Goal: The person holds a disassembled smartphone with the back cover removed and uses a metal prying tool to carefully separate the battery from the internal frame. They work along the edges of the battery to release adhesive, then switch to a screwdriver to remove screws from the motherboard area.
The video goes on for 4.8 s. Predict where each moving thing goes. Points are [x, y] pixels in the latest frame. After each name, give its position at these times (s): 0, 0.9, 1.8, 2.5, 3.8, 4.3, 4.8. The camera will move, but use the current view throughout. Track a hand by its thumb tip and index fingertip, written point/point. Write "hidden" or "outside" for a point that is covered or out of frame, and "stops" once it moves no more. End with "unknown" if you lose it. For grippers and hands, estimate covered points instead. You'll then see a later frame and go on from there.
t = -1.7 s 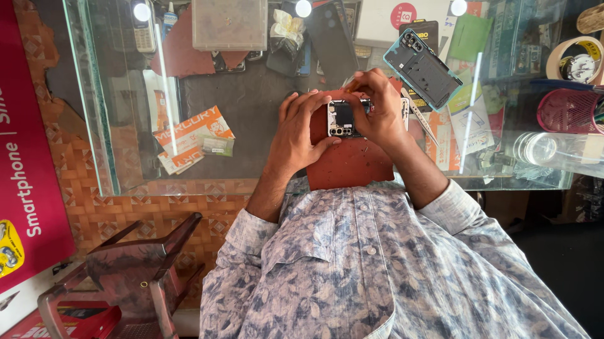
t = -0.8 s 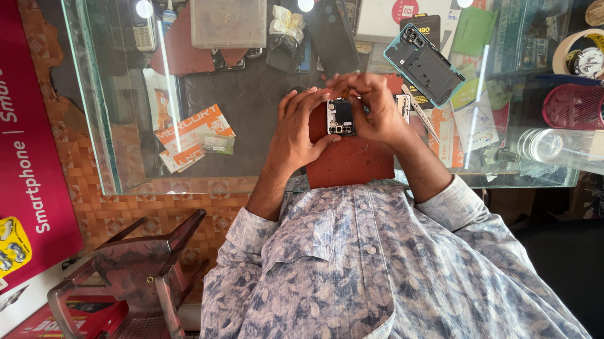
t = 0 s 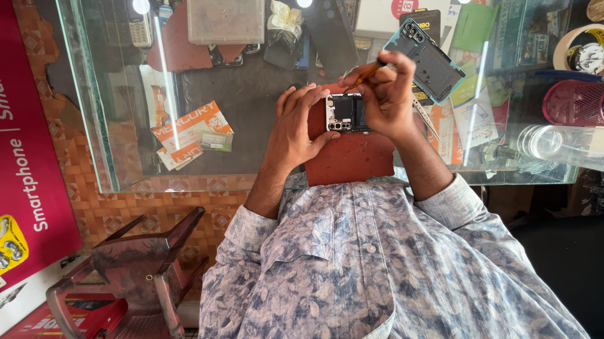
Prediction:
orange precision screwdriver: [365, 73] [422, 55] [337, 102] [345, 86] [330, 119] [424, 62] [398, 88]
left hand: [340, 136]/[321, 88] [340, 136]/[320, 87] [340, 135]/[318, 86] [340, 136]/[323, 87] [314, 124]/[317, 88] [329, 117]/[320, 85] [337, 126]/[322, 86]
right hand: [362, 83]/[381, 54] [410, 59]/[429, 35] [338, 109]/[337, 99] [330, 102]/[344, 78] [332, 121]/[333, 107] [435, 65]/[438, 62] [387, 91]/[392, 86]

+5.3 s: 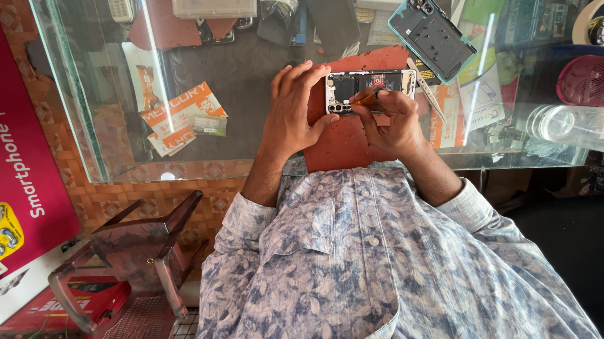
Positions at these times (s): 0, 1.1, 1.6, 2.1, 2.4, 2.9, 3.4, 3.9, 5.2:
orange precision screwdriver: [366, 97] [347, 120] [357, 108] [342, 141] [307, 143] [330, 141] [366, 99] [352, 110] [406, 75]
left hand: [342, 117]/[322, 69] [336, 111]/[323, 67] [339, 117]/[323, 70] [338, 114]/[323, 67] [326, 101]/[319, 69] [322, 99]/[314, 65] [339, 116]/[325, 66] stops
right hand: [360, 108]/[381, 93] [356, 122]/[349, 125] [344, 110]/[359, 95] [350, 119]/[349, 105] [336, 147]/[327, 136] [342, 139]/[333, 129] [360, 110]/[383, 89] [359, 117]/[362, 110] [392, 84]/[435, 48]

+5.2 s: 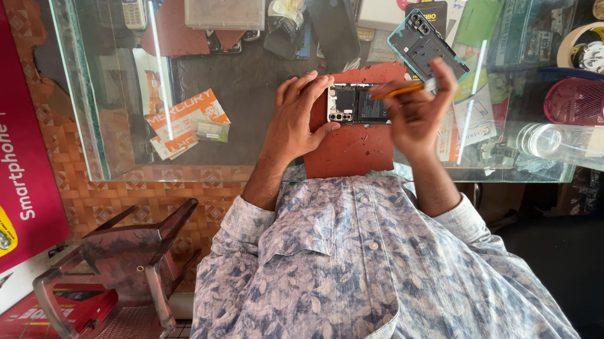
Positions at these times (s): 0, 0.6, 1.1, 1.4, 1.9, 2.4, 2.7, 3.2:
orange precision screwdriver: [404, 90] [487, 48] [385, 90] [359, 104] [350, 112] [353, 105] [353, 103] [350, 107]
right hand: [391, 98]/[431, 67] [472, 49]/[483, 43] [377, 99]/[409, 73] [351, 114]/[369, 99] [348, 119]/[358, 106] [340, 113]/[356, 96] [339, 111]/[356, 91] [349, 116]/[358, 99]

